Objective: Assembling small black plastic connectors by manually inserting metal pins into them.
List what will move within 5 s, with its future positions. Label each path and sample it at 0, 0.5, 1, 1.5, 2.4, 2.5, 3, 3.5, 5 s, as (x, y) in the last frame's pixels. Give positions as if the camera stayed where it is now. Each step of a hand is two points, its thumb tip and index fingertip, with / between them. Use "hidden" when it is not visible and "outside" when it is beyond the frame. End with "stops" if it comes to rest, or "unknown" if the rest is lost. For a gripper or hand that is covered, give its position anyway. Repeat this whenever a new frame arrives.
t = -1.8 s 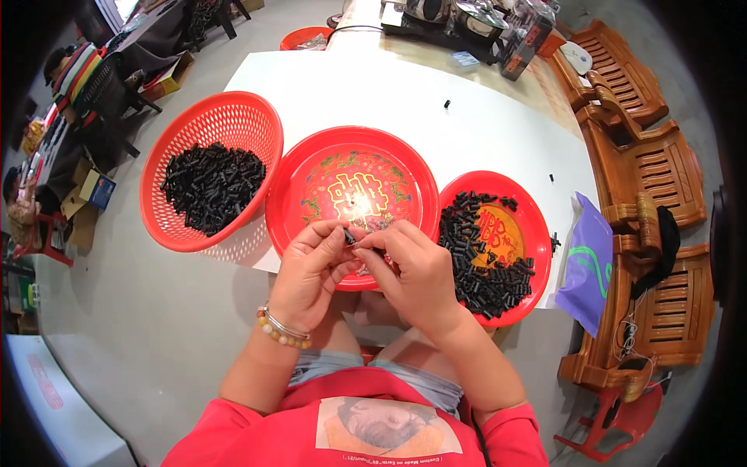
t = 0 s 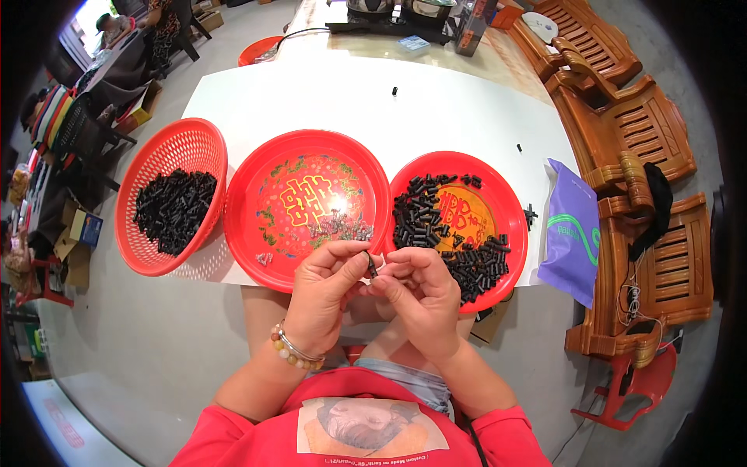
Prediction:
black plastic connector body: (369, 260) (368, 258) (375, 270) (394, 293) (396, 299) (379, 299) hidden hidden hidden
black plastic connector cap: (373, 271) (373, 270) (375, 284) (387, 304) (390, 309) (377, 308) hidden hidden hidden
black plastic connector body: hidden hidden hidden hidden hidden hidden hidden (468, 243) (263, 238)
left hand: (358, 256)/(363, 244) (363, 258)/(368, 245) (371, 266)/(368, 232) (380, 336)/(398, 259) (392, 345)/(406, 261) (378, 322)/(392, 254) (176, 196)/(177, 186) (328, 245)/(335, 234) (253, 233)/(262, 218)
right hand: (379, 281)/(390, 256) (380, 278)/(394, 262) (370, 309)/(376, 256) (373, 309)/(391, 278) (374, 315)/(393, 284) (367, 315)/(383, 276) (507, 238)/(505, 231) (476, 249)/(479, 242) (314, 267)/(314, 265)

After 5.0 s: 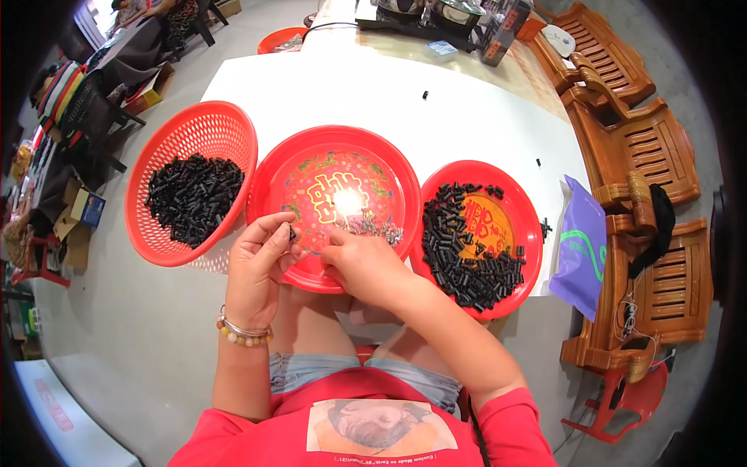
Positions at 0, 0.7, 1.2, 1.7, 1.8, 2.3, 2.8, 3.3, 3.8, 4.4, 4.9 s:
black plastic connector body: (292, 233) (300, 234) hidden hidden hidden hidden (348, 240) (361, 238) (350, 243) (358, 244) (373, 247)
small metal pin: hidden hidden (350, 234) (348, 242) (353, 240) (343, 241) (355, 238) (368, 234) hidden hidden hidden
left hand: (282, 228)/(291, 213) (291, 228)/(297, 214) (346, 242)/(351, 237) (341, 240)/(341, 241) (337, 236)/(337, 237) (331, 233)/(336, 235) (336, 232)/(352, 229) (352, 234)/(363, 221) (343, 236)/(356, 224) (346, 236)/(353, 229) (360, 240)/(367, 231)
right hand: (338, 266)/(336, 263) (345, 253)/(343, 249) (356, 242)/(352, 232) (356, 248)/(353, 246) (359, 246)/(358, 243) (357, 244)/(358, 237) (367, 243)/(368, 237) (377, 246)/(381, 240) (449, 213)/(450, 211) (482, 191)/(489, 196) (455, 232)/(463, 229)

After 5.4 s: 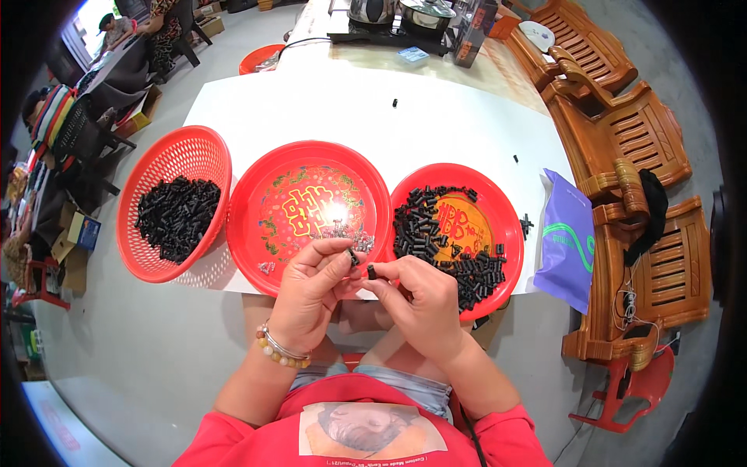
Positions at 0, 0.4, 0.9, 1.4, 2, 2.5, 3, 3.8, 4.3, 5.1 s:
black plastic connector body: (353, 257) (359, 264) (357, 267) (362, 272) (375, 298) (386, 304) (395, 317) hidden hidden hidden
black plastic connector cap: (371, 272) (366, 277) (363, 279) (364, 286) (371, 312) (379, 314) (386, 326) hidden hidden hidden
black plastic connector body: hidden hidden hidden hidden hidden hidden hidden hidden (470, 198) (396, 214)
left hand: (340, 254)/(345, 241) (348, 262)/(352, 246) (349, 266)/(353, 250) (353, 271)/(359, 250) (370, 293)/(379, 258) (370, 338)/(389, 265) (375, 357)/(399, 295) (239, 226)/(241, 205) (218, 216)/(216, 197) (271, 229)/(290, 227)
right hand: (374, 283)/(376, 269) (368, 288)/(377, 278) (364, 290)/(371, 281) (360, 301)/(379, 287) (358, 320)/(389, 298) (369, 312)/(405, 306) (373, 325)/(408, 316) (417, 231)/(427, 225) (471, 201)/(478, 202) (338, 255)/(337, 251)

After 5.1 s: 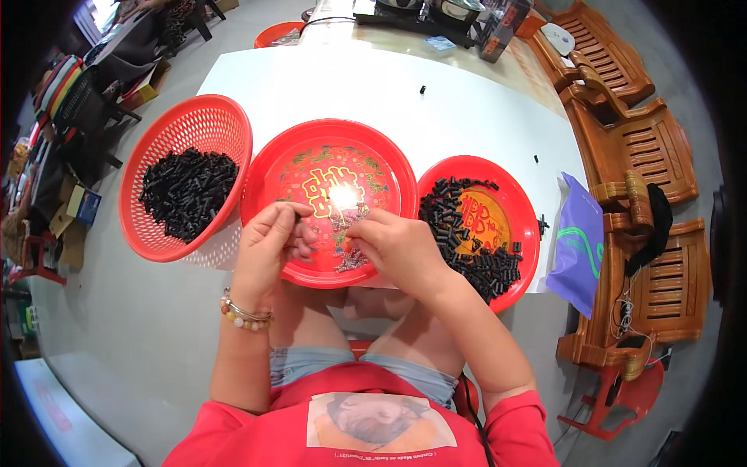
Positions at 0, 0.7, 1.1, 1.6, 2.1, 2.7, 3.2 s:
black plastic connector body: (420, 202) (318, 220) (366, 233) (374, 242) (360, 240) (369, 239) (367, 244)
small metal pin: hidden (341, 236) (374, 228) (382, 239) hidden hidden hidden
left hand: (291, 209)/(311, 208) (303, 212)/(313, 208) (351, 222)/(356, 222) (360, 232)/(366, 234) (344, 231)/(355, 228) (358, 238)/(364, 225) (355, 239)/(363, 230)
right hand: (360, 240)/(359, 236) (353, 243)/(356, 236) (376, 249)/(388, 229) (385, 251)/(402, 229) (461, 200)/(463, 199) (486, 192)/(490, 191) (496, 195)/(496, 195)

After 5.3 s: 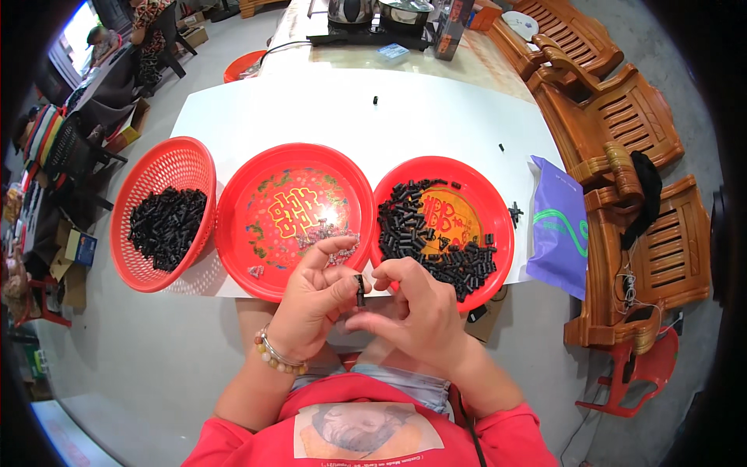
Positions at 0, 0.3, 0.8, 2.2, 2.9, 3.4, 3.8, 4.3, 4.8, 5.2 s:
black plastic connector body: (360, 284) (367, 309) (375, 304) hidden hidden hidden hidden hidden hidden hidden
black plastic connector cap: (361, 299) (361, 321) (369, 312) hidden hidden hidden hidden hidden hidden hidden
black plastic connector body: hidden hidden hidden hidden hidden (236, 236) (238, 239) (255, 240) (272, 242) (285, 243)
small metal pin: hidden hidden hidden hidden hidden hidden hidden (305, 247) (314, 239) (301, 267)
left hand: (353, 273)/(349, 241) (368, 300)/(371, 250) (363, 347)/(384, 268) (183, 210)/(186, 200) (319, 252)/(324, 237) (227, 230)/(240, 226) (226, 231)/(236, 225) (298, 250)/(305, 237) (293, 240)/(298, 241) (268, 227)/(286, 228)
right hand: (358, 312)/(381, 284) (349, 334)/(381, 303) (358, 316)/(389, 301) (417, 213)/(422, 208) (390, 241)/(389, 234) (312, 241)/(309, 230) (295, 249)/(298, 244) (315, 247)/(317, 243) (322, 241)/(323, 241) (311, 266)/(314, 260)

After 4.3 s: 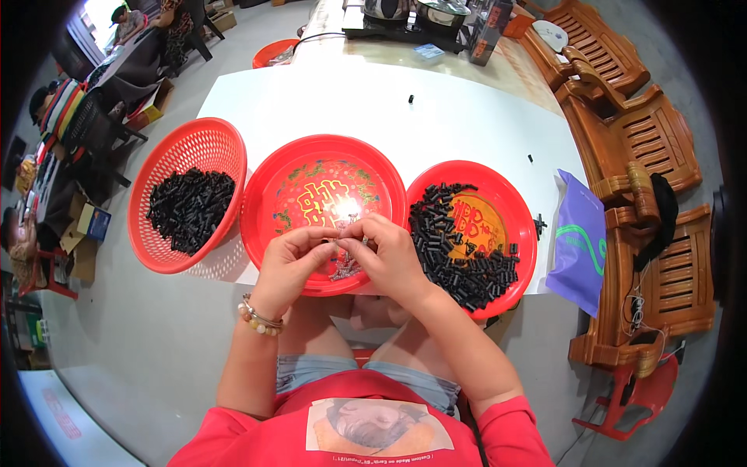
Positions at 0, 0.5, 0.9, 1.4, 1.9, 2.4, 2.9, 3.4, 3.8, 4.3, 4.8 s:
black plastic connector body: (284, 229) (301, 232) (315, 235) (350, 242) (351, 251) (357, 246) (337, 237) (358, 242) (385, 258) (387, 265) (389, 264)
small metal pin: (335, 241) (344, 233) (331, 261) (350, 252) (364, 252) (367, 246) hidden hidden hidden hidden hidden
left hand: (327, 243)/(335, 230) (323, 232)/(328, 234) (299, 218)/(317, 220) (339, 233)/(353, 228) (336, 235)/(349, 243) (346, 240)/(358, 237) (322, 233)/(337, 219) (345, 239)/(360, 224) (371, 254)/(379, 241) (376, 261)/(385, 248) (378, 263)/(384, 247)
right hand: (345, 241)/(347, 237) (352, 236)/(353, 236) (341, 261)/(345, 255) (356, 257)/(362, 254) (377, 254)/(379, 251) (377, 251)/(379, 246) (446, 202)/(446, 198) (478, 197)/(480, 198) (409, 285)/(423, 264) (401, 289)/(415, 273) (396, 287)/(411, 275)

